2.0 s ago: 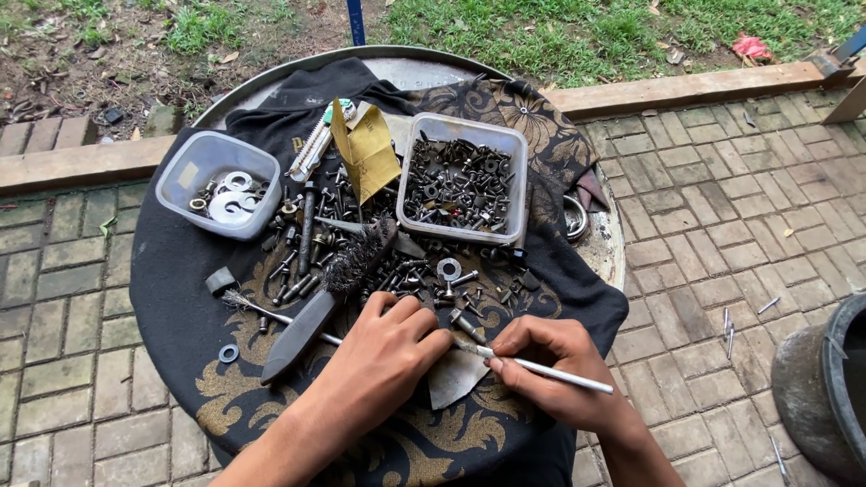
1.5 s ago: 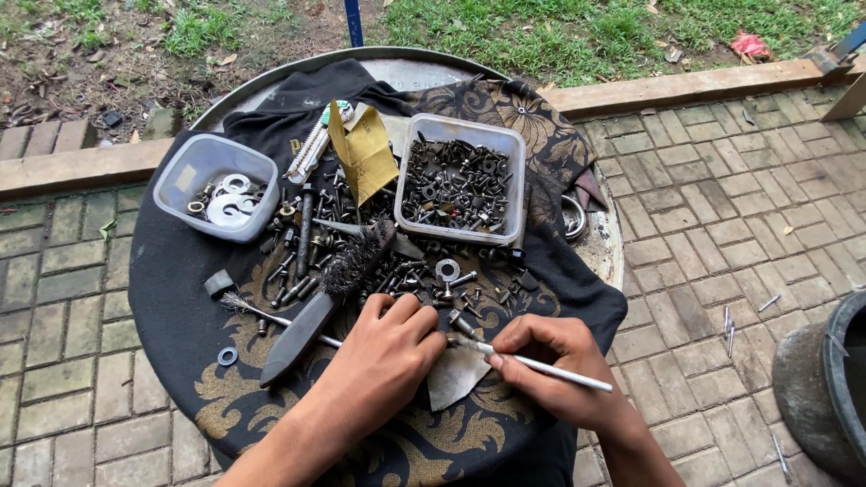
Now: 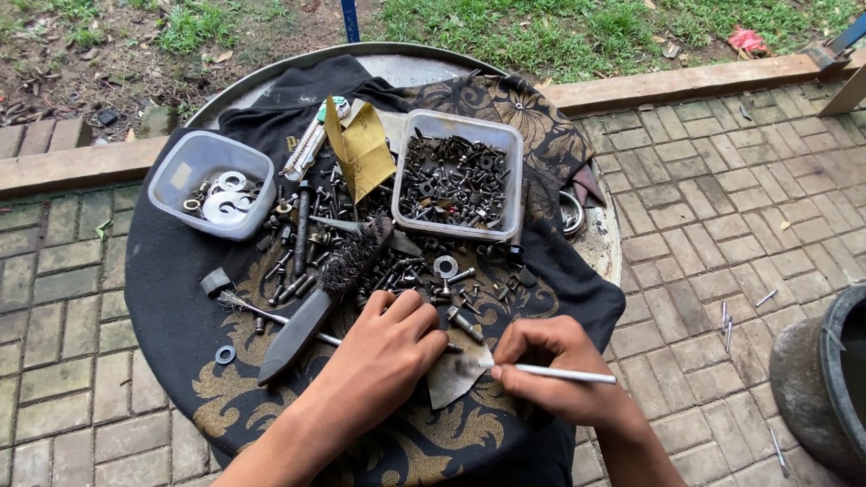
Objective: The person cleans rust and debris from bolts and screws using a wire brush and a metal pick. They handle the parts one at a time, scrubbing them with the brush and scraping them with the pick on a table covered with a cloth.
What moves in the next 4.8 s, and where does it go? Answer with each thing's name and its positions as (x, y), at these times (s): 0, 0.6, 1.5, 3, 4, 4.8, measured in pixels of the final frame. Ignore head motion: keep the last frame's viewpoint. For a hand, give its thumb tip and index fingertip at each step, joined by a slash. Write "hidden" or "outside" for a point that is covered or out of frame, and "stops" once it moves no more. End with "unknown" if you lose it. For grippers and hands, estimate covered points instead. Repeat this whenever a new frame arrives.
left hand: (434, 347)/(427, 351) (431, 345)/(424, 353) (432, 357)/(431, 355) (432, 352)/(443, 344) stops
right hand: (487, 372)/(510, 376) (489, 360)/(507, 361) (499, 363)/(494, 348) (487, 384)/(518, 388) (491, 366)/(519, 366) (486, 381)/(521, 384)

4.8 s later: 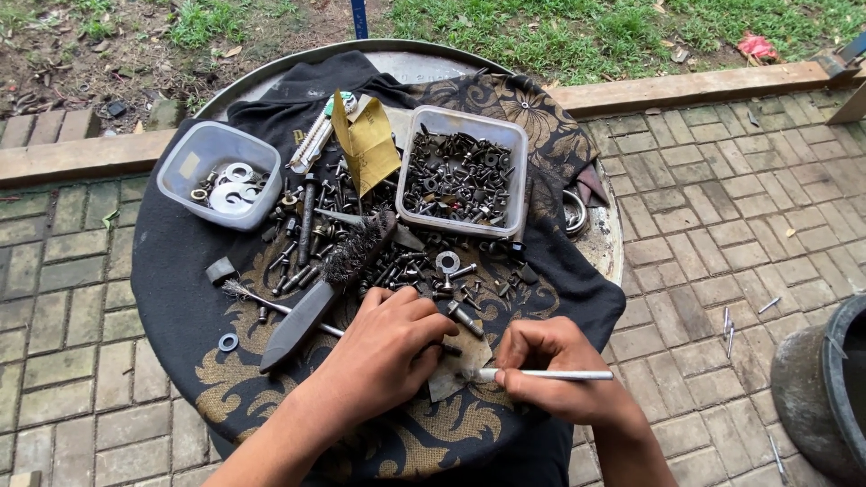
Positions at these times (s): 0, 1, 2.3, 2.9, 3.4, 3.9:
small white-handled wire brush: (537, 373) (538, 378) (531, 365) (561, 359) (561, 357) (566, 348)
left hand: (435, 352)/(449, 337) (438, 353)/(455, 341) (437, 359)/(467, 330) (447, 359)/(460, 345) (464, 367)/(442, 366) (449, 345)/(447, 332)
right hand: (489, 376)/(524, 380) (489, 380)/(519, 384) (489, 361)/(514, 365) (520, 353)/(544, 355) (520, 348)/(543, 349) (526, 333)/(538, 330)

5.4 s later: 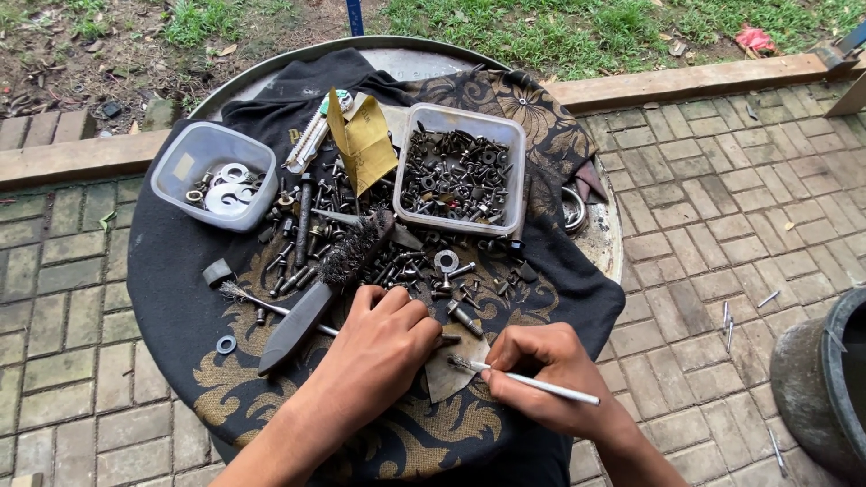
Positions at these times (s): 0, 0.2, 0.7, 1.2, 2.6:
small white-handled wire brush: (525, 380) (524, 370) (537, 357) (537, 358) (529, 363)
right hand: (480, 373)/(502, 384) (478, 362)/(504, 370) (490, 350)/(511, 357) (490, 353)/(512, 362) (481, 357)/(505, 366)

